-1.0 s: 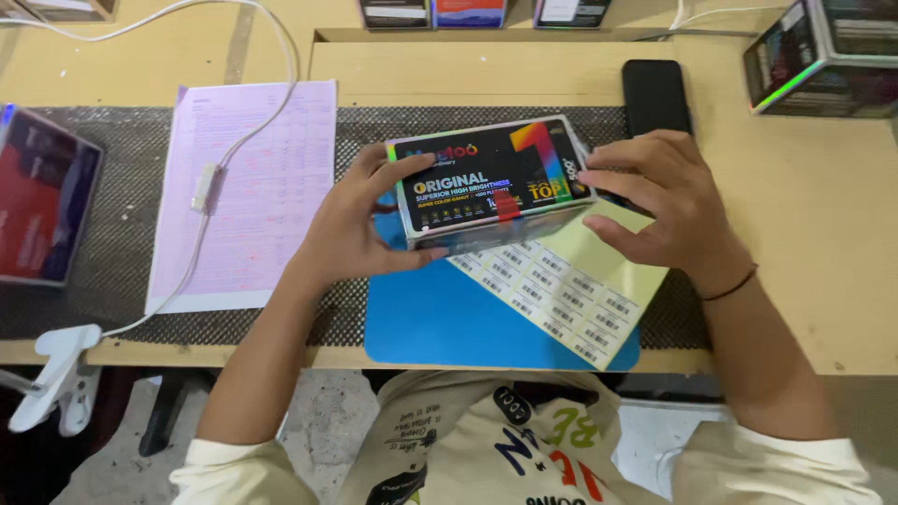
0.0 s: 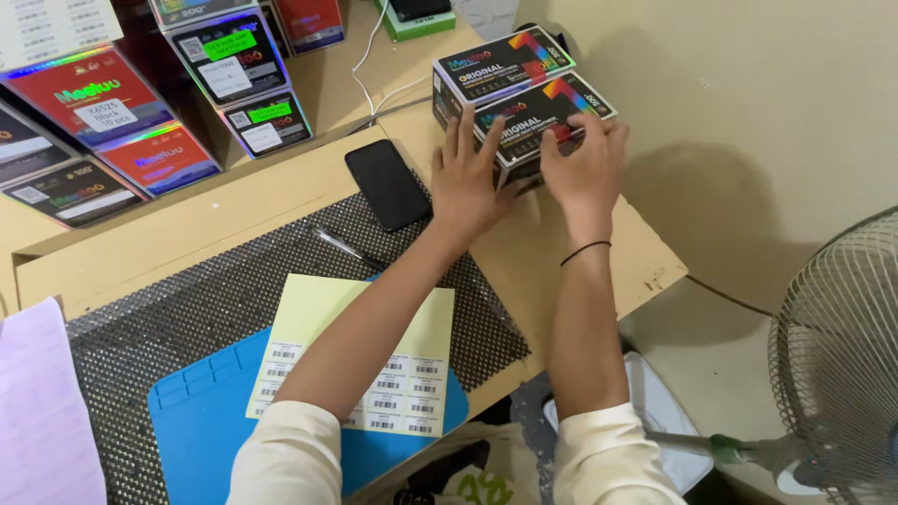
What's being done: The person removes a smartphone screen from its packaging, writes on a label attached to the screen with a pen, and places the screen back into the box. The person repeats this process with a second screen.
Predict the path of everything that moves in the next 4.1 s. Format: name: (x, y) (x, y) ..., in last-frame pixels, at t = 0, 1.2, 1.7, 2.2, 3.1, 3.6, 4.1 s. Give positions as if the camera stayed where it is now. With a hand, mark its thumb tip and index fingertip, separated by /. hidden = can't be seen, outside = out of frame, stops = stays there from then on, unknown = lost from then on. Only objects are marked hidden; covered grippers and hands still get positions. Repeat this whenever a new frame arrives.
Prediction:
yellow barcode label sheet: (358, 353) (358, 353) (348, 373) (352, 364) (252, 339) (245, 332) (242, 337)
left hand: (523, 182)/(502, 118) (363, 280)/(342, 258) (260, 402)/(258, 350) (281, 425)/(259, 358) (185, 362)/(186, 328) (248, 379)/(248, 338) (236, 381)/(236, 327)
right hand: (546, 140)/(571, 126) (367, 225)/(363, 192) (341, 331)/(342, 308) (355, 325)/(354, 294) (318, 310)/(297, 299) (334, 341)/(317, 321) (282, 233)/(250, 201)

